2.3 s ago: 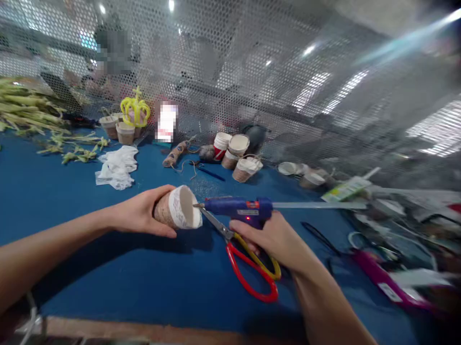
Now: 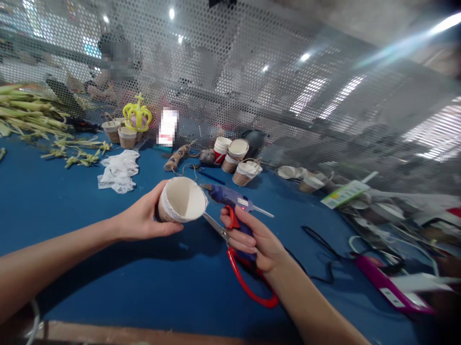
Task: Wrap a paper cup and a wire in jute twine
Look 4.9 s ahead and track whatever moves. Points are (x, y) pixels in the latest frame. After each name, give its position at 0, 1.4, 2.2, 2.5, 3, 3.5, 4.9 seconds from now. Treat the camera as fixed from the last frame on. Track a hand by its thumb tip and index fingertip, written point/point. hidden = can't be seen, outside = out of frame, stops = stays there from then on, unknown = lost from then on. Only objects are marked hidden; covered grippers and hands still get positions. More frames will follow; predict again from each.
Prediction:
twine-wrapped paper cup with lace trim: (181, 201) (181, 208) (180, 209) (180, 210) (180, 212) (179, 216) (179, 204)
blue hot glue gun: (233, 204) (238, 211) (241, 216) (240, 216) (246, 214) (243, 215) (244, 204)
left hand: (181, 225)/(185, 184) (180, 230)/(184, 196) (181, 234)/(185, 200) (181, 233)/(185, 201) (178, 237)/(185, 203) (173, 240)/(186, 207) (180, 232)/(178, 187)
right hand: (233, 209)/(224, 215) (226, 220)/(242, 242) (227, 221)/(230, 230) (227, 223)/(224, 221) (230, 223)/(245, 240) (232, 228)/(253, 247) (240, 210)/(234, 221)

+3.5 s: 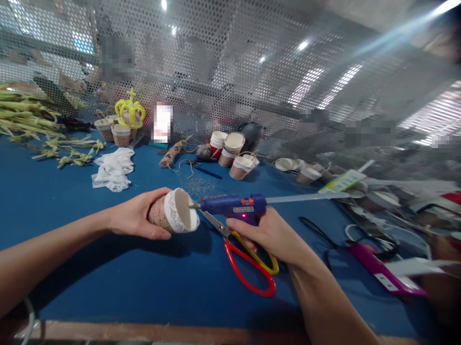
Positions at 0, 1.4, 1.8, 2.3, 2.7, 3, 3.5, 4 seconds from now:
twine-wrapped paper cup with lace trim: (174, 212) (173, 200) (175, 199) (174, 199) (174, 197) (173, 195) (171, 191) (169, 188)
blue hot glue gun: (238, 208) (238, 197) (238, 209) (233, 208) (233, 208) (234, 209) stops
left hand: (168, 236)/(181, 202) (175, 228)/(172, 183) (177, 220)/(175, 188) (177, 220)/(175, 187) (178, 219)/(174, 186) (177, 215)/(172, 183) (175, 211)/(170, 179) (173, 207)/(167, 177)
right hand: (227, 221)/(248, 239) (234, 203)/(229, 215) (222, 216)/(225, 224) (229, 217)/(214, 216) (228, 217)/(215, 217) (226, 216)/(217, 215) (226, 213)/(220, 215) (226, 217)/(224, 219)

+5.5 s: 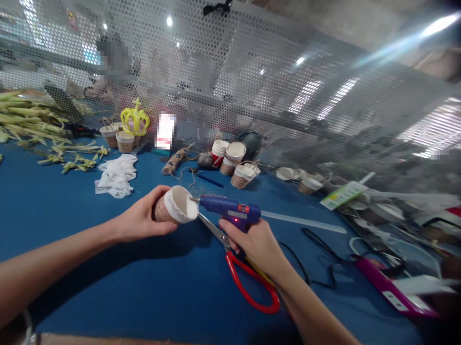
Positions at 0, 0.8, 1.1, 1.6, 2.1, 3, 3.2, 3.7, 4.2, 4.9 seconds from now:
blue hot glue gun: (232, 212) (233, 212) (242, 205) (229, 206) (232, 212) (232, 211) (235, 211) (226, 208) (226, 213) (239, 205)
left hand: (178, 225)/(179, 196) (177, 233)/(181, 202) (178, 231)/(178, 195) (179, 230)/(176, 193) (179, 226)/(174, 195) (178, 232)/(177, 201) (178, 230)/(178, 194) (181, 236)/(178, 195) (180, 233)/(176, 196) (179, 230)/(178, 191)
right hand: (219, 220)/(232, 241) (223, 224)/(241, 245) (234, 211)/(230, 223) (224, 214)/(220, 224) (219, 219)/(229, 246) (221, 222)/(238, 245) (222, 221)/(236, 243) (221, 215)/(217, 220) (214, 221)/(229, 249) (228, 211)/(227, 224)

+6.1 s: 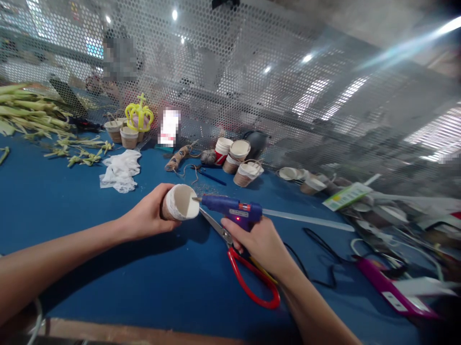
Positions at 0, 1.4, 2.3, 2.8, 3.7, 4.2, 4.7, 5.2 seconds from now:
twine-wrapped paper cup with lace trim: (180, 203) (181, 218) (182, 241) (182, 238) (186, 218) (184, 215) (185, 219) (185, 230)
blue hot glue gun: (234, 211) (246, 216) stops
left hand: (179, 221)/(181, 191) (177, 243)/(191, 211) (167, 265)/(192, 248) (165, 263)/(192, 245) (178, 241)/(190, 204) (181, 237)/(185, 199) (179, 247)/(190, 209) (178, 256)/(198, 218)
right hand: (222, 220)/(238, 243) (232, 229)/(252, 249) (234, 232)/(243, 245) (231, 234)/(246, 249) (233, 222)/(251, 241) (233, 225)/(251, 244) (233, 228)/(250, 246) (234, 230)/(250, 245)

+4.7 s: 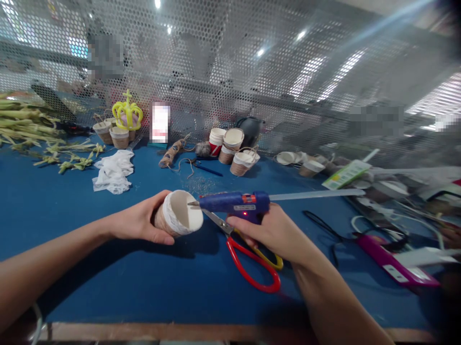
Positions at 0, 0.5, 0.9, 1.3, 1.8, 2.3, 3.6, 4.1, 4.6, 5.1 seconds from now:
twine-wrapped paper cup with lace trim: (179, 214) (178, 225) (177, 231) (176, 230) (176, 227) (176, 227) (172, 224) (178, 219) (174, 219) (172, 221)
left hand: (174, 241)/(183, 203) (170, 250)/(192, 211) (167, 259)/(193, 218) (165, 254)/(191, 219) (165, 251)/(190, 217) (160, 250)/(187, 224) (161, 236)/(188, 217) (174, 245)/(184, 210) (163, 226)/(188, 206) (160, 229)/(188, 205)
right hand: (227, 217)/(245, 233) (228, 220)/(245, 233) (229, 220)/(241, 231) (228, 220)/(249, 235) (229, 221)/(246, 235) (232, 219)/(235, 224) (232, 221)/(227, 217) (227, 217)/(247, 236) (229, 216)/(249, 236) (231, 217)/(245, 233)

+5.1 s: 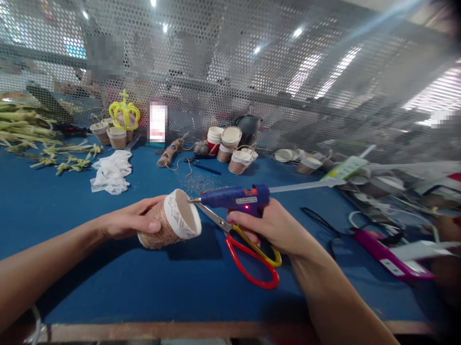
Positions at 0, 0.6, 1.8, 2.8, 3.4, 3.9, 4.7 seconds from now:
twine-wrapped paper cup with lace trim: (170, 220) (176, 210) (173, 200) (172, 200) (176, 211) (176, 199) (168, 196)
blue hot glue gun: (240, 199) (245, 200) (241, 202) (233, 203) (236, 201) (238, 201) (230, 208)
left hand: (158, 229)/(187, 204) (171, 238)/(182, 197) (171, 218)/(166, 184) (166, 214)/(173, 187) (174, 236)/(180, 196) (166, 214)/(176, 182) (166, 204)/(164, 179)
right hand: (229, 215)/(243, 231) (232, 214)/(246, 231) (227, 213)/(251, 236) (223, 215)/(246, 235) (225, 216)/(248, 234) (225, 210)/(246, 230) (218, 220)/(237, 241)

